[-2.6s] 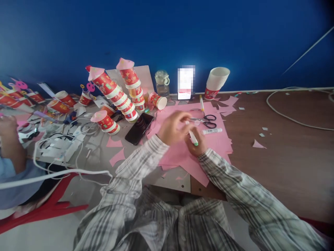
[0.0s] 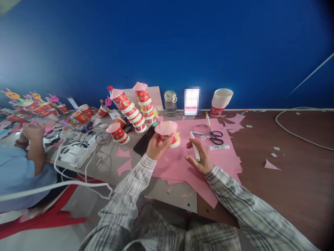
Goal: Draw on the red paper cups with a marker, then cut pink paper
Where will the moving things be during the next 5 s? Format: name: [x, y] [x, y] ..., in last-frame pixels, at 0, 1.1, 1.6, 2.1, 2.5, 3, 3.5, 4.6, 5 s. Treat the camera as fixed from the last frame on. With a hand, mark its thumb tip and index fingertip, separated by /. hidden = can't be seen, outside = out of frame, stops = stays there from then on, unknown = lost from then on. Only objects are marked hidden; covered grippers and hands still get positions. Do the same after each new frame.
red paper cup with pink roof: [169, 134] [112, 87] [120, 92] [124, 95] stops
left hand: [171, 140]/[169, 129] [120, 91]/[114, 95] [124, 95]/[119, 100] [134, 115]/[122, 107] [172, 141]/[177, 139] [177, 142]/[180, 136] [178, 136]/[178, 135] [175, 137]/[180, 134] [179, 137]/[183, 136]
right hand: [186, 157]/[190, 140] [186, 155]/[188, 141] [186, 156]/[187, 142] [185, 156]/[187, 142] [185, 156]/[187, 141] [186, 154]/[188, 139] [186, 152]/[189, 139] [186, 154]/[184, 143] [185, 155]/[183, 144]

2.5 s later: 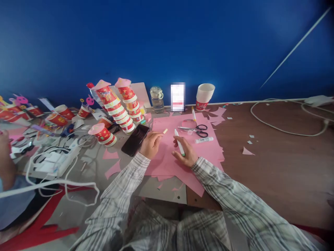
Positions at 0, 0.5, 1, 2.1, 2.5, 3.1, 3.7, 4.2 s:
white marker with green end: [180, 144] [180, 142] [180, 142] [178, 144] [178, 145] [178, 145] [177, 142] [173, 129]
yellow marker cap: [165, 131] [165, 131] [165, 132] [166, 133] [169, 134] [171, 134] [171, 129] [171, 119]
left hand: [160, 138]/[165, 136] [165, 139]/[168, 132] [166, 132]/[166, 132] [163, 134]/[168, 131] [166, 134]/[170, 132] [167, 136]/[173, 131] [164, 132]/[166, 129] [158, 127]/[162, 126]
right hand: [173, 152]/[174, 137] [173, 149]/[175, 135] [173, 148]/[176, 135] [173, 150]/[171, 140] [173, 151]/[171, 140] [173, 150]/[171, 139] [172, 151]/[172, 137] [163, 136]/[168, 125]

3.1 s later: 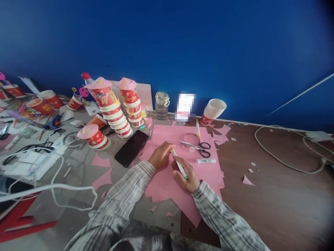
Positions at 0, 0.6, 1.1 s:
white marker with green end: [180, 166] [179, 163] [175, 144]
yellow marker cap: [173, 151] [175, 147] [175, 134]
left hand: [169, 151]/[176, 147] [165, 145]/[168, 142] [160, 139]/[164, 139]
right hand: [174, 171]/[173, 157] [172, 171]/[175, 155] [164, 150]/[171, 138]

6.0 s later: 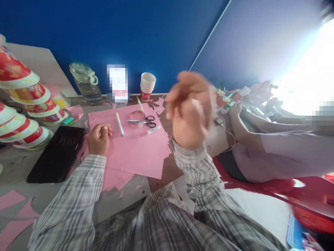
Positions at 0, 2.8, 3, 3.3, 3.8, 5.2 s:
red paper cup with white base: hidden [94, 123] [76, 123] [69, 122] [105, 127] [112, 130]
left hand: [105, 127]/[109, 126] [94, 126]/[86, 120] [80, 126]/[61, 120] [80, 124]/[58, 118] [109, 133]/[91, 120] [113, 131]/[107, 122]
right hand: [173, 92]/[167, 79] [138, 122]/[134, 118] [138, 122]/[134, 117] [132, 129]/[124, 124] [125, 133]/[115, 127] [129, 130]/[121, 126]

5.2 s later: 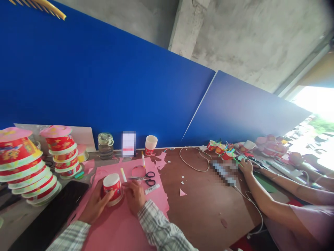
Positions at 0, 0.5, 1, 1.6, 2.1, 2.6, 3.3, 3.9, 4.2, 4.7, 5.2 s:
white marker with green end: [124, 178] [119, 192] [138, 176] [137, 177] [132, 183] [134, 183] [136, 186] [135, 189] stops
red paper cup with white base: [113, 189] [105, 192] [111, 186] [117, 191] [116, 188] [115, 189] stops
left hand: [113, 190]/[112, 178] [95, 190]/[104, 178] [105, 187]/[109, 179] [113, 191]/[116, 181] [110, 185]/[113, 178] [117, 192]/[118, 181] stops
right hand: [128, 189]/[122, 183] [127, 195]/[119, 195] [134, 188]/[137, 176] [143, 179]/[139, 174] [136, 185]/[133, 178] [136, 184]/[135, 180] [135, 185]/[134, 182] [133, 188]/[131, 184] stops

